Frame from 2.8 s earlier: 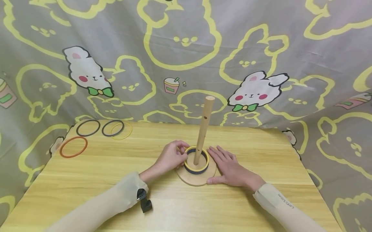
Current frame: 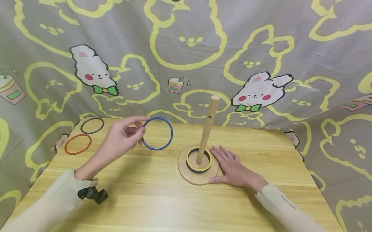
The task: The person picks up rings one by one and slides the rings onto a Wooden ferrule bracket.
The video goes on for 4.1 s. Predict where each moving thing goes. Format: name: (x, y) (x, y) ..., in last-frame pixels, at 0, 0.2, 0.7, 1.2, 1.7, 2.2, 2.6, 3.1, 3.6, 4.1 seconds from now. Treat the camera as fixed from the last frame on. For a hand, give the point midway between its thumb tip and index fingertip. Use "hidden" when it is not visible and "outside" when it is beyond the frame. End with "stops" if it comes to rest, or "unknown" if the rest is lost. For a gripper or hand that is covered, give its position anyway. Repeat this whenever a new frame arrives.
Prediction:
blue ring: (157, 134) (164, 134) (189, 112) (209, 107) (206, 125) (201, 150) (200, 155) (200, 159) stops
left hand: (147, 125) (153, 125) (174, 101) (195, 99) (195, 117) (193, 142) (192, 149) (192, 152) (172, 148) (139, 139)

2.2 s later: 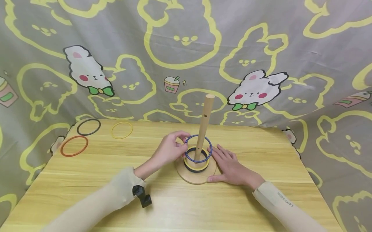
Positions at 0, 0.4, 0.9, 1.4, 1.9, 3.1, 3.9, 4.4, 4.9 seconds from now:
blue ring: (198, 149) (197, 155) (197, 158) stops
yellow ring: (122, 130) (122, 130) (122, 130) (122, 130) (122, 130) (121, 137) (158, 135) (182, 104) (201, 106)
left hand: (190, 142) (189, 149) (189, 151) (169, 148) (135, 140) (124, 138) (148, 124) (170, 95) (190, 97)

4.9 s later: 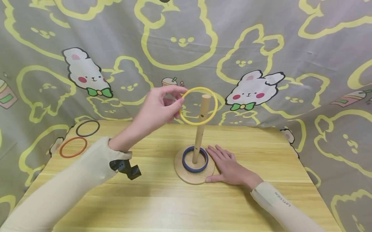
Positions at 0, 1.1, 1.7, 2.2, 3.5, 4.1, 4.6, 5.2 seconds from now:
yellow ring: (198, 106) (194, 150) (195, 157) stops
red ring: (73, 148) (73, 148) (73, 148) (73, 148) (72, 146) (84, 155) (108, 154) (148, 148)
left hand: (187, 97) (185, 143) (187, 150) (182, 150) (73, 154) (86, 167) (107, 154) (140, 138)

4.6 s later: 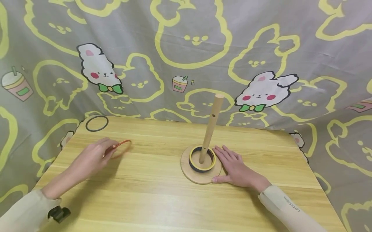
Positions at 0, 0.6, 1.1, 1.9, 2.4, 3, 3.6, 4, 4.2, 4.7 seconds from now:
red ring: (118, 150) (158, 145) (184, 123) (215, 113) (206, 144) (204, 154) (202, 158) stops
left hand: (116, 150) (150, 135) (174, 112) (204, 104) (199, 136) (197, 148) (192, 149) (164, 141) (142, 135) (98, 124)

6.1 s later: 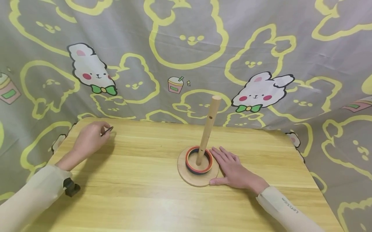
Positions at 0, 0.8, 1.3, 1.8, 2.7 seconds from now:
blue ring: (105, 132) (152, 134) (183, 108) (211, 109) hidden
left hand: (108, 131) (143, 122) (173, 97) (197, 98) unknown

